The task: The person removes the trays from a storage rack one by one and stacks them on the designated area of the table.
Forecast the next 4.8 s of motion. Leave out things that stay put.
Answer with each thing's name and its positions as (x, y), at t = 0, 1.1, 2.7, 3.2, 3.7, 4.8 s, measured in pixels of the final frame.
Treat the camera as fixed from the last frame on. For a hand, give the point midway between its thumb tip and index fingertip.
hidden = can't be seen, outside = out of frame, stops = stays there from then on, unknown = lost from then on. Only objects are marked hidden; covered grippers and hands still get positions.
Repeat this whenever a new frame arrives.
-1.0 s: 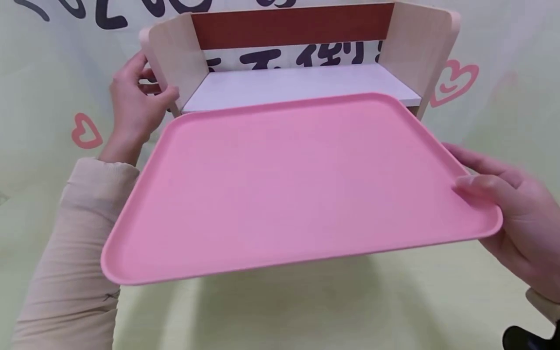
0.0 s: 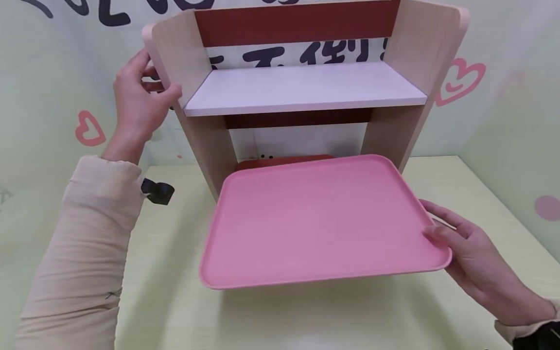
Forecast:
pink tray: (317, 219) (314, 263) stops
right hand: (416, 217) (389, 261) (377, 268) (377, 269) (379, 270) (368, 233)

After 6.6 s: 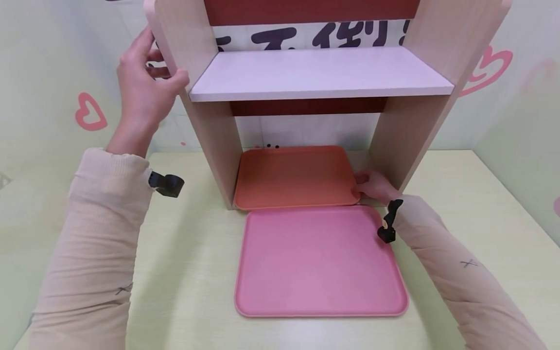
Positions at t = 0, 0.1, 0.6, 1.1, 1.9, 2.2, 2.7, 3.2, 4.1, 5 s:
orange tray: (297, 177) (297, 177) (297, 177) (299, 178) (298, 180) (298, 180) (303, 181) (306, 185) (314, 205) (324, 243)
right hand: (343, 185) (343, 186) (343, 185) (346, 182) (346, 186) (347, 187) (350, 188) (356, 189) (378, 211) (396, 249)

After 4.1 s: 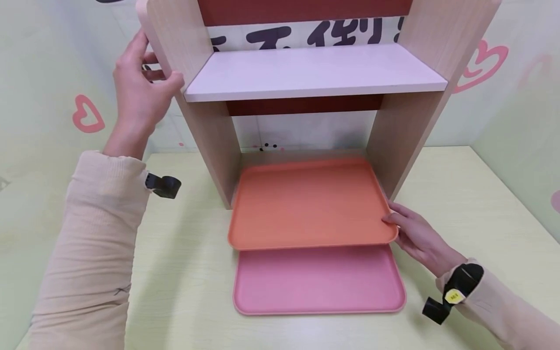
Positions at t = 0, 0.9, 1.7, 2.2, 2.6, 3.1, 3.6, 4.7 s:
orange tray: (311, 203) (321, 241) (319, 251) (320, 253) stops
right hand: (375, 208) (393, 245) (390, 255) (388, 255) (386, 258) (387, 257) (385, 262) (382, 261)

